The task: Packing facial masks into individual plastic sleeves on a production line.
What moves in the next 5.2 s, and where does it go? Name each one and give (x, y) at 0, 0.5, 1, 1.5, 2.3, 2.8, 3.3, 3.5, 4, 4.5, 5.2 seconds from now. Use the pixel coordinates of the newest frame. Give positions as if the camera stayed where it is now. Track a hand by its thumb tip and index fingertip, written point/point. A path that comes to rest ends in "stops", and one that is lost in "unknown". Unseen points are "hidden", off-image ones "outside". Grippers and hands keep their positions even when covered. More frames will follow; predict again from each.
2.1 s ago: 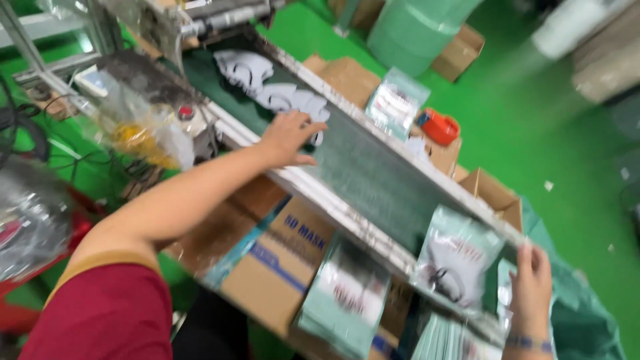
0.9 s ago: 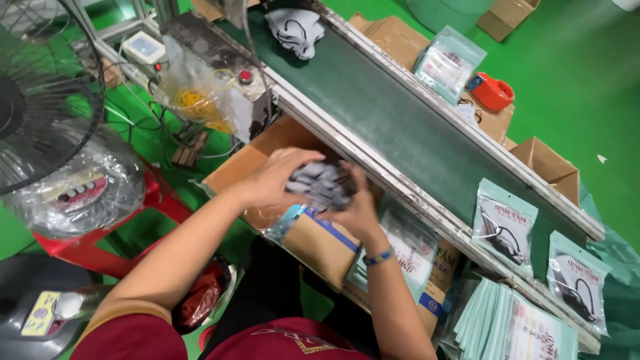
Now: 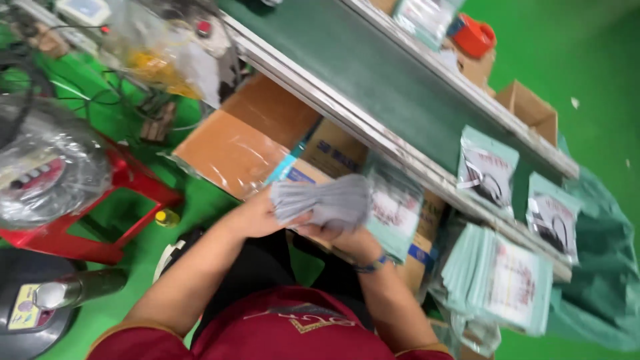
bunch of grey face masks: (322, 202) (342, 278) (362, 247) (391, 227) (360, 299) (368, 294) (494, 187) (489, 175) (489, 187) stops
mint plastic mask sleeve: (392, 208) (382, 208) (392, 215) (398, 232) (367, 291) (377, 286) (500, 181) (492, 170) (492, 183) stops
bunch of grey face masks: outside outside outside outside outside outside outside (313, 32) (384, 90) (305, 167) (313, 183)
left hand: (306, 219)/(314, 200) (328, 275)/(333, 251) (351, 246)/(362, 232) (354, 242)/(366, 233) (361, 270)/(356, 262) (357, 268)/(350, 258) (338, 102)/(337, 61) (319, 70)/(333, 22) (372, 89)/(365, 86) (301, 189)/(312, 142) (284, 227)/(289, 158)
right hand: (301, 224)/(305, 214) (367, 248)/(370, 245) (396, 225)/(389, 216) (348, 256)/(359, 229) (373, 267)/(378, 265) (411, 264)/(410, 258) (561, 189)/(579, 182) (471, 173)/(488, 150) (329, 146)/(384, 99) (297, 186)/(313, 153) (306, 209)/(311, 194)

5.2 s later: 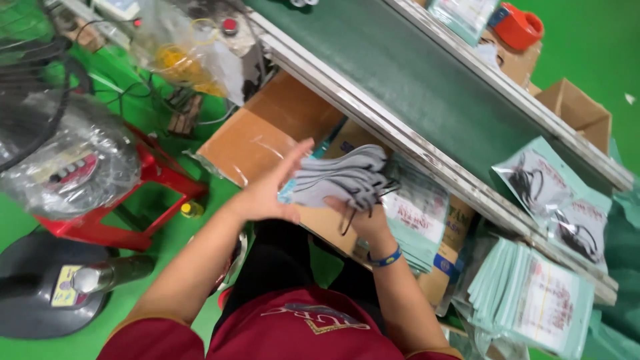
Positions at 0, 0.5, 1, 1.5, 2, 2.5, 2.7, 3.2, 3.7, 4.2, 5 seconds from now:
bunch of grey face masks: (340, 178) (332, 216) (380, 277) (388, 239) (387, 289) (392, 296) (396, 297) (405, 296) (474, 210) (525, 165) (525, 165)
mint plastic mask sleeve: (413, 210) (413, 210) (429, 233) (459, 274) (393, 296) (406, 296) (409, 298) (415, 293) (484, 199) (529, 161) (529, 161)
bunch of grey face masks: outside outside outside outside outside outside outside outside outside (348, 16) (314, 152)
left hand: (307, 222)/(314, 149) (317, 218)/(319, 191) (368, 275)/(362, 257) (381, 241)/(379, 227) (363, 280)/(377, 266) (381, 270)/(380, 261) (391, 283)/(391, 258) (380, 270)/(379, 264) (395, 146)/(396, 114) (355, 29)/(357, 20) (299, 188)/(317, 135)
right hand: (328, 201)/(334, 185) (397, 250)/(396, 239) (413, 228)/(408, 217) (392, 240)/(409, 213) (379, 277)/(393, 244) (399, 267)/(398, 260) (403, 272)/(401, 261) (424, 268)/(424, 260) (545, 173)/(538, 185) (451, 140)/(461, 120) (313, 175)/(329, 140)

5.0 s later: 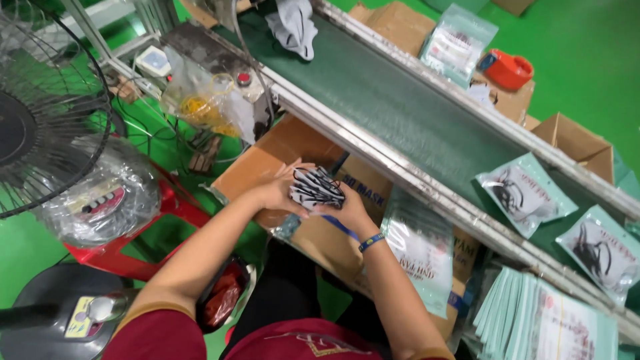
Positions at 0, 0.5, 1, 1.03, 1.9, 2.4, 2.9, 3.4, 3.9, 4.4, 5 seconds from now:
bunch of grey face masks: (316, 187) (317, 195) (304, 197) (302, 196) (322, 225) (381, 327) (366, 326) (370, 273) (383, 277) (376, 343) (371, 329)
mint plastic mask sleeve: (418, 250) (418, 250) (418, 250) (418, 250) (418, 250) (418, 250) (402, 245) (408, 251) (383, 282) (376, 333) (378, 325)
left hand: (304, 222)/(319, 173) (304, 208)/(311, 186) (293, 211)/(298, 180) (294, 215)/(298, 179) (303, 245)/(309, 224) (353, 315)/(362, 300) (346, 309)/(350, 299) (356, 265)/(362, 253) (354, 272)/(368, 273) (359, 311)/(361, 284) (360, 301)/(357, 291)
right hand: (317, 210)/(331, 176) (322, 218)/(326, 183) (315, 222)/(325, 182) (314, 223)/(323, 186) (352, 259)/(351, 242) (399, 281)/(399, 275) (392, 273)/(396, 269) (407, 258)/(397, 249) (338, 319)/(331, 285) (382, 307)/(378, 300) (403, 305)/(397, 298)

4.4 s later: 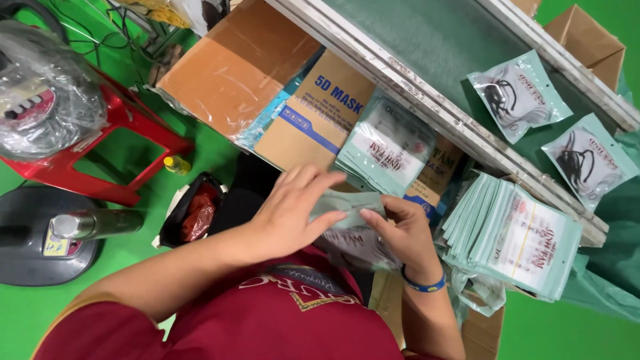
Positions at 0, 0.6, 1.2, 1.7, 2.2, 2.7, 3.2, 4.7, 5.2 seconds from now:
bunch of grey face masks: (355, 243) (352, 230) (351, 225) (354, 219) (352, 222) (351, 219) (384, 233) (496, 83) (496, 83)
mint plastic mask sleeve: (354, 228) (357, 219) (357, 215) (359, 210) (356, 213) (358, 209) (391, 221) (500, 79) (500, 79)
bunch of grey face masks: outside outside outside outside outside outside outside (316, 36) (292, 107)
left hand: (339, 217)/(343, 191) (342, 207)/(339, 198) (345, 203)/(348, 192) (349, 203)/(352, 193) (338, 200)/(340, 185) (342, 193)/(335, 177) (330, 179)/(323, 170) (296, 68)/outside (284, 132)/(289, 84)
right hand: (365, 215)/(361, 209) (387, 213)/(381, 206) (371, 206)/(370, 198) (372, 203)/(367, 194) (392, 204)/(387, 197) (387, 199)/(388, 193) (464, 209)/(457, 202) (311, 66)/(325, 32) (301, 133)/(305, 92)

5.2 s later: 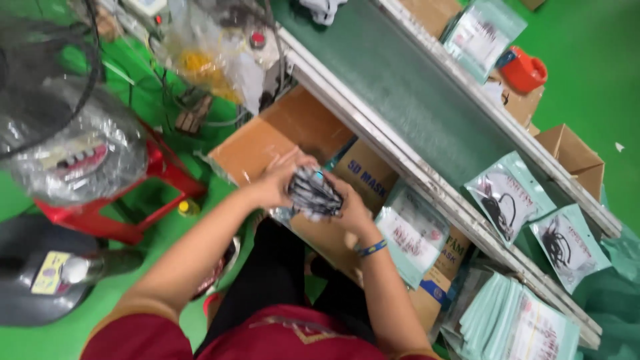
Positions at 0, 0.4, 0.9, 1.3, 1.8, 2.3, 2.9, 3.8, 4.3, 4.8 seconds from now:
bunch of grey face masks: (315, 192) (319, 185) (340, 251) (354, 295) (373, 294) (397, 261) (377, 305) (376, 338) (380, 343) (388, 313)
mint plastic mask sleeve: (410, 233) (410, 233) (410, 233) (410, 233) (394, 232) (439, 269) (373, 291) (377, 321) (385, 327) (393, 301)
left hand: (301, 209)/(313, 166) (303, 203)/(312, 165) (308, 257)/(321, 227) (339, 285)/(346, 260) (352, 289)/(359, 268) (377, 254)/(377, 236) (363, 296)/(374, 292) (376, 314)/(375, 307) (365, 316)/(362, 302) (373, 270)/(356, 255)
right hand: (317, 212)/(326, 175) (320, 205)/(327, 176) (351, 260)/(361, 236) (375, 260)/(378, 257) (411, 243)/(402, 235) (375, 269)/(405, 243) (357, 318)/(365, 297) (395, 312)/(393, 302) (429, 310)/(424, 302) (438, 284)/(435, 273)

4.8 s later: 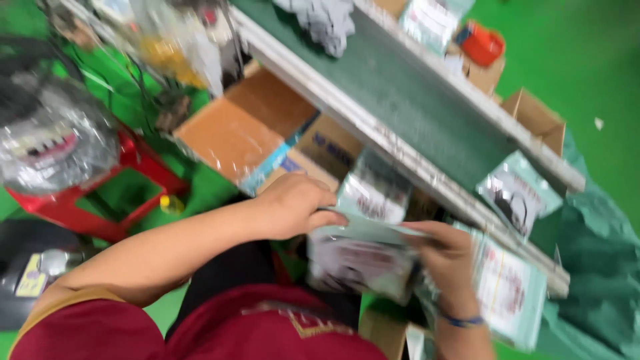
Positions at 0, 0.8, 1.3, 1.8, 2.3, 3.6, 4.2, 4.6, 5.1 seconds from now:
bunch of grey face masks: (358, 265) (478, 158) stops
mint plastic mask sleeve: (364, 255) (481, 154) stops
bunch of grey face masks: (320, 20) (326, 33) (335, 136) (280, 143) (312, 152) (341, 271) (369, 223) (336, 313) (353, 307)
mint plastic mask sleeve: (375, 190) (375, 190) (375, 190) (375, 190) (375, 190) (381, 204) (401, 232) (329, 302) (353, 293)
left hand: (339, 223)/(322, 212) (341, 52)/(342, 45) (317, 153)/(333, 88) (278, 174)/(285, 139) (291, 185)/(297, 136) (319, 263)/(328, 245) (350, 220)/(354, 210) (330, 304)/(334, 290) (341, 284)/(344, 254)
right hand: (409, 236)/(404, 226) (410, 128)/(417, 111) (342, 163)/(355, 150) (299, 180)/(303, 158) (306, 181)/(308, 176) (366, 224)/(362, 208) (341, 232)/(361, 203) (328, 291)/(335, 253) (357, 281)/(355, 274)

